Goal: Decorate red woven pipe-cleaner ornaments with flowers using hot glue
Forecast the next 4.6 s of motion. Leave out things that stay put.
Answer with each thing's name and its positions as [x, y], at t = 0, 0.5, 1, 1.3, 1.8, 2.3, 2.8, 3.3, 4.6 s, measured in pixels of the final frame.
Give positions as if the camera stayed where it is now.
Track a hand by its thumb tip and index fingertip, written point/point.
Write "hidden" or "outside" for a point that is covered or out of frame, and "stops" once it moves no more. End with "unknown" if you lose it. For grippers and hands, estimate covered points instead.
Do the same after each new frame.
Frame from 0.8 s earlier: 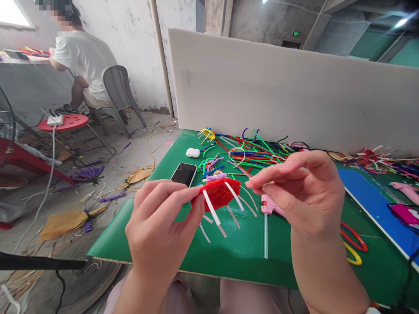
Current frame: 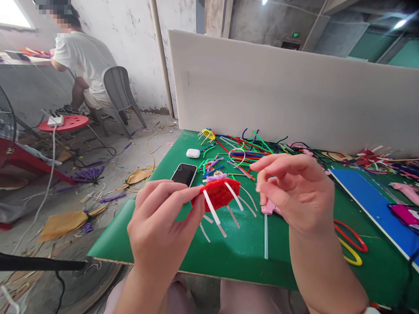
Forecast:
red woven pipe-cleaner ornament with white spokes: [221, 194] [221, 194] [221, 194] [221, 194] [223, 195] [221, 198] [221, 200] [221, 200] [222, 203]
left hand: [197, 197]/[202, 196] [197, 197]/[202, 195] [198, 197]/[202, 193] [198, 198]/[202, 195] [198, 199]/[205, 197] [200, 202]/[206, 200] [201, 202]/[208, 200] [200, 203]/[208, 202] [202, 206]/[208, 207]
right hand: [263, 185]/[270, 173] [259, 182]/[274, 170] [262, 183]/[275, 170] [275, 178]/[275, 169] [263, 172]/[263, 162] [241, 193]/[239, 187] [241, 194]/[236, 192] [240, 193]/[236, 192] [239, 196]/[234, 195]

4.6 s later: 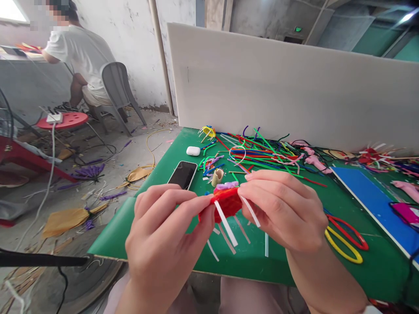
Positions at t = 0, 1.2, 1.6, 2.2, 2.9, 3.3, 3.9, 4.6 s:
red woven pipe-cleaner ornament with white spokes: [226, 203] [224, 205] [220, 197] [223, 197] [227, 189] [226, 193] [242, 202] [306, 246]
left hand: [205, 206]/[211, 207] [203, 197]/[207, 200] [209, 186]/[206, 191] [213, 185]/[212, 188] [212, 185]/[211, 187] [211, 187]/[210, 190] [232, 224]/[237, 216] unknown
right hand: [242, 196]/[238, 195] [234, 192]/[227, 184] [246, 173]/[237, 168] [233, 189]/[246, 195] [239, 183]/[250, 192] [237, 185]/[250, 193] [255, 197]/[265, 210] [332, 247]/[341, 264]

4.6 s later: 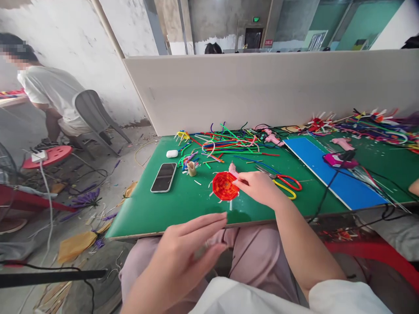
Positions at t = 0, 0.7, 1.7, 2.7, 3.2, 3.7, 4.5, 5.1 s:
red woven pipe-cleaner ornament with white spokes: [225, 186] [229, 218] [221, 213] [217, 177] [213, 179] stops
pink hot glue gun with long glue stick: [233, 170] [233, 170] [236, 176] [285, 176] [242, 194] [237, 192] stops
left hand: [214, 236]/[224, 220] [219, 219]/[215, 231] [218, 213]/[215, 210] [212, 175]/[211, 174] [206, 179]/[207, 177] [205, 182]/[207, 179] stops
right hand: [235, 182]/[243, 190] [238, 212]/[242, 220] [239, 189]/[240, 187] [275, 179]/[265, 181] [233, 196]/[235, 201] [230, 194]/[232, 198] stops

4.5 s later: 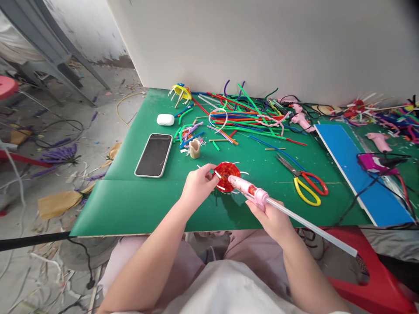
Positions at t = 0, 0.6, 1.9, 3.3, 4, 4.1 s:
pink hot glue gun with long glue stick: [250, 191] [249, 191] [248, 192] [250, 192] [290, 175] [273, 172]
right hand: [248, 201]/[248, 201] [248, 202]/[249, 202] [247, 203]/[247, 203] [248, 202]/[245, 200] [280, 189]/[283, 180] [272, 183]/[274, 169]

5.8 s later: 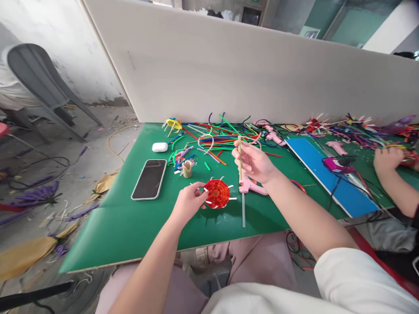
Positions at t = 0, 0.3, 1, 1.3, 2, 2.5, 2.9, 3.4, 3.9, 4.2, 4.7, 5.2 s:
red woven pipe-cleaner ornament with white spokes: [217, 194] [222, 202] [223, 207] [219, 206] stops
thin wooden stick: [240, 159] [254, 175] [246, 189] [226, 202] [222, 201] [221, 198] [220, 199] [218, 200] stops
left hand: [209, 192]/[208, 189] [216, 200]/[214, 195] [218, 205]/[215, 200] [213, 204]/[212, 201] stops
right hand: [240, 146]/[235, 147] [255, 162]/[251, 159] [249, 179]/[252, 170] [231, 196]/[231, 186] [227, 195]/[226, 191] [226, 196]/[224, 192] [227, 195]/[225, 192] [225, 199]/[221, 196] [223, 200]/[219, 199] stops

